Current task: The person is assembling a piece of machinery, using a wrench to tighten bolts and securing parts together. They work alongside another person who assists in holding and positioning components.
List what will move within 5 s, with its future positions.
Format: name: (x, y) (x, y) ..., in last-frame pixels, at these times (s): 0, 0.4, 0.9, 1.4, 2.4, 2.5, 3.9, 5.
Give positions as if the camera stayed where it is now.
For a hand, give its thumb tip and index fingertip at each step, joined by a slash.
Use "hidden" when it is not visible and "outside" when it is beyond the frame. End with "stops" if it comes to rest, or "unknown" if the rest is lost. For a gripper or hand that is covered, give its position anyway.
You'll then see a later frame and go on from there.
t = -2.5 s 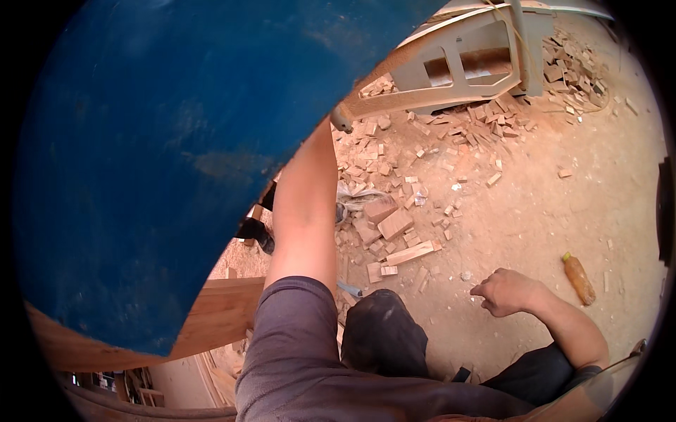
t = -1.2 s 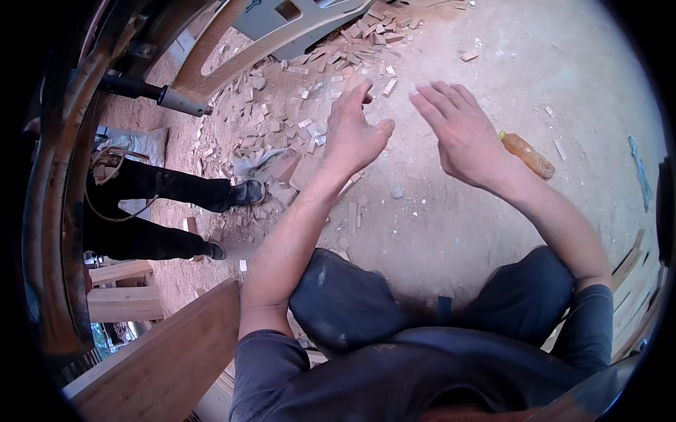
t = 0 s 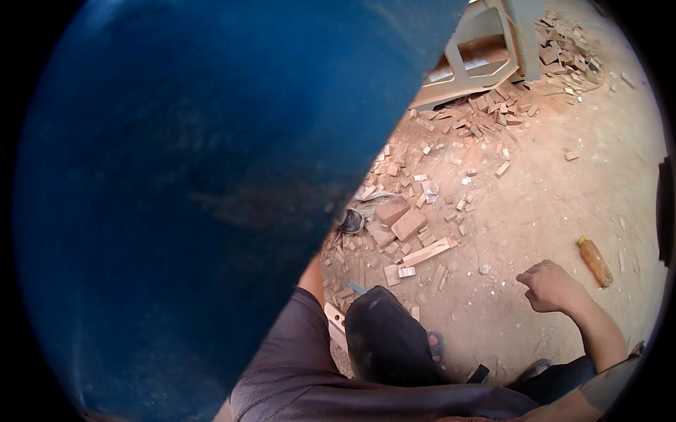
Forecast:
black threaded support post: hidden hidden hidden hidden (357, 119) (357, 120) (370, 112) (352, 104)
left hand: (309, 61)/(302, 60) (310, 62)/(306, 63) (312, 61)/(309, 62) (305, 61)/(299, 63) (339, 63)/(335, 63) (340, 62)/(336, 63) (344, 63)/(337, 66) (343, 67)/(318, 65)
right hand: (532, 294)/(527, 286) (516, 301)/(509, 292) (514, 306)/(510, 298) (522, 310)/(515, 301) (522, 309)/(516, 301) (524, 310)/(517, 300) (522, 301)/(518, 295) (518, 299)/(513, 294)

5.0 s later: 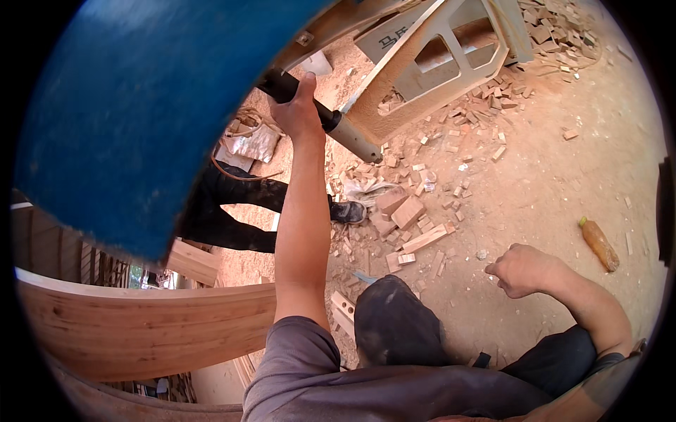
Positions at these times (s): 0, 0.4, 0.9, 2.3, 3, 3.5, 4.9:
left hand: (309, 76)/(290, 77) (328, 133)/(283, 127) (411, 169)/(382, 151) (481, 241)/(485, 208) (488, 259)/(499, 230) (491, 257)/(504, 226) (511, 219)/(509, 185)
right hand: (506, 282)/(502, 277) (499, 283)/(494, 274) (501, 292)/(499, 284) (509, 301)/(505, 293) (512, 298)/(505, 291) (516, 298)/(509, 291) (517, 296)/(510, 286)

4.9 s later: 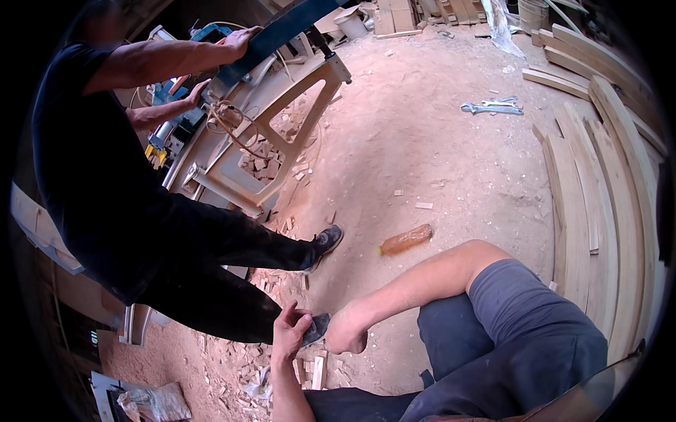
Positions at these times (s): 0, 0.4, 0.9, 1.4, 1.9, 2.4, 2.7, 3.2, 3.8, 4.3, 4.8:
left hand: (310, 316)/(297, 301) (324, 324)/(315, 308) (327, 328)/(319, 314) unknown
right hand: (357, 341)/(353, 342) (360, 340)/(356, 341) (361, 341)/(358, 341) (362, 340)/(358, 341) (360, 342)/(357, 343) (361, 342)/(358, 342) (361, 340)/(357, 343) (361, 339)/(360, 343) (366, 338)/(362, 341) (375, 323)/(374, 326) (363, 314)/(363, 314)

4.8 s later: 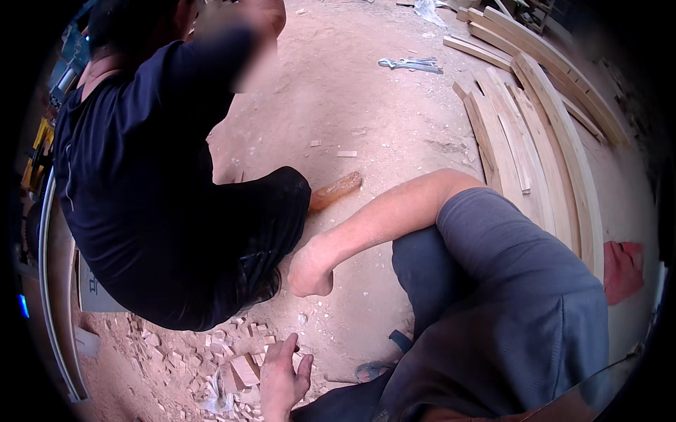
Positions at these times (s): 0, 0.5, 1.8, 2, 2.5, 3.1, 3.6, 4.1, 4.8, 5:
left hand: (310, 358)/(293, 336) (342, 356)/(331, 335) (647, 281)/(590, 250) (565, 96)/(523, 104) (489, 6)/(471, 20) outside outside outside outside outside
right hand: (322, 281)/(319, 281) (433, 279)/(424, 274) (616, 200)/(613, 201) (596, 142)/(591, 147) outside/(535, 4) (351, 31)/(345, 35) (353, 39)/(348, 42) (376, 57)/(373, 62) stops

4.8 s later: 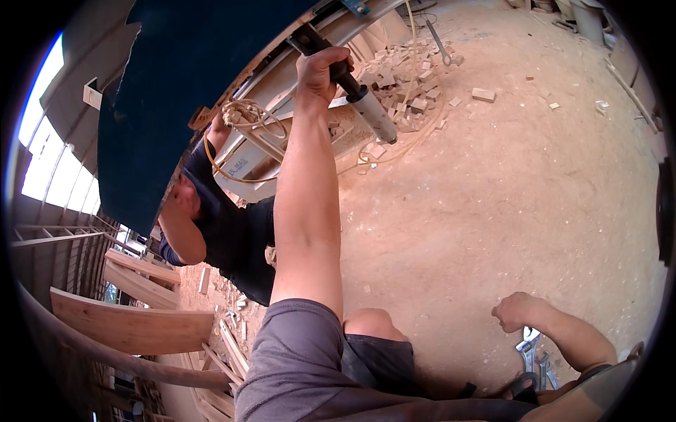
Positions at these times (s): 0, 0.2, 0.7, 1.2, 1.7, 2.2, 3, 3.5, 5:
black threaded support post: (342, 75) (340, 76) (339, 75) (342, 79) (337, 80) (336, 82) (323, 93) (324, 94) (318, 100)
left hand: (344, 50)/(337, 50) (341, 47)/(332, 48) (344, 50)/(340, 50) (343, 45)/(335, 48) (348, 49)/(345, 49) (347, 48)/(346, 50) (335, 61)/(335, 62) (329, 66)/(330, 68) (329, 68)/(330, 69)

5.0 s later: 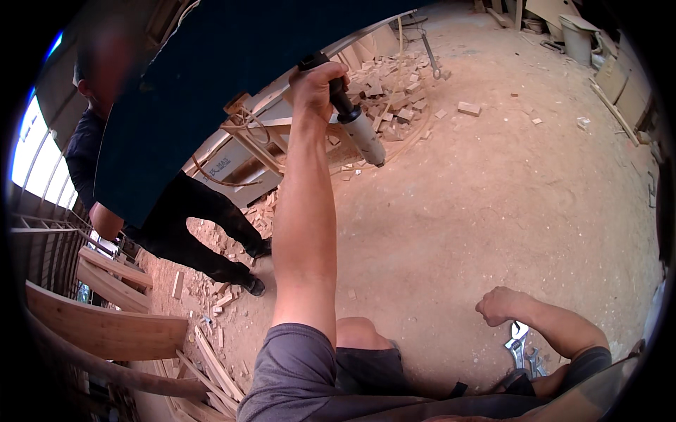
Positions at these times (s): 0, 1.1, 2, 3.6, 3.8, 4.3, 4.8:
black threaded support post: (337, 95) (358, 65) (365, 61) (373, 47) (367, 50) (354, 67) (362, 55)
left hand: (342, 67)/(342, 68) (363, 41)/(359, 41) (370, 37)/(366, 38) (378, 27)/(375, 28) (373, 30)/(368, 32) (358, 45)/(351, 41) (367, 35)/(364, 36)
right hand: (491, 316)/(489, 314) (492, 311)/(489, 310) (489, 314)/(486, 311) (496, 307)/(493, 306) (500, 308)/(497, 306) stops

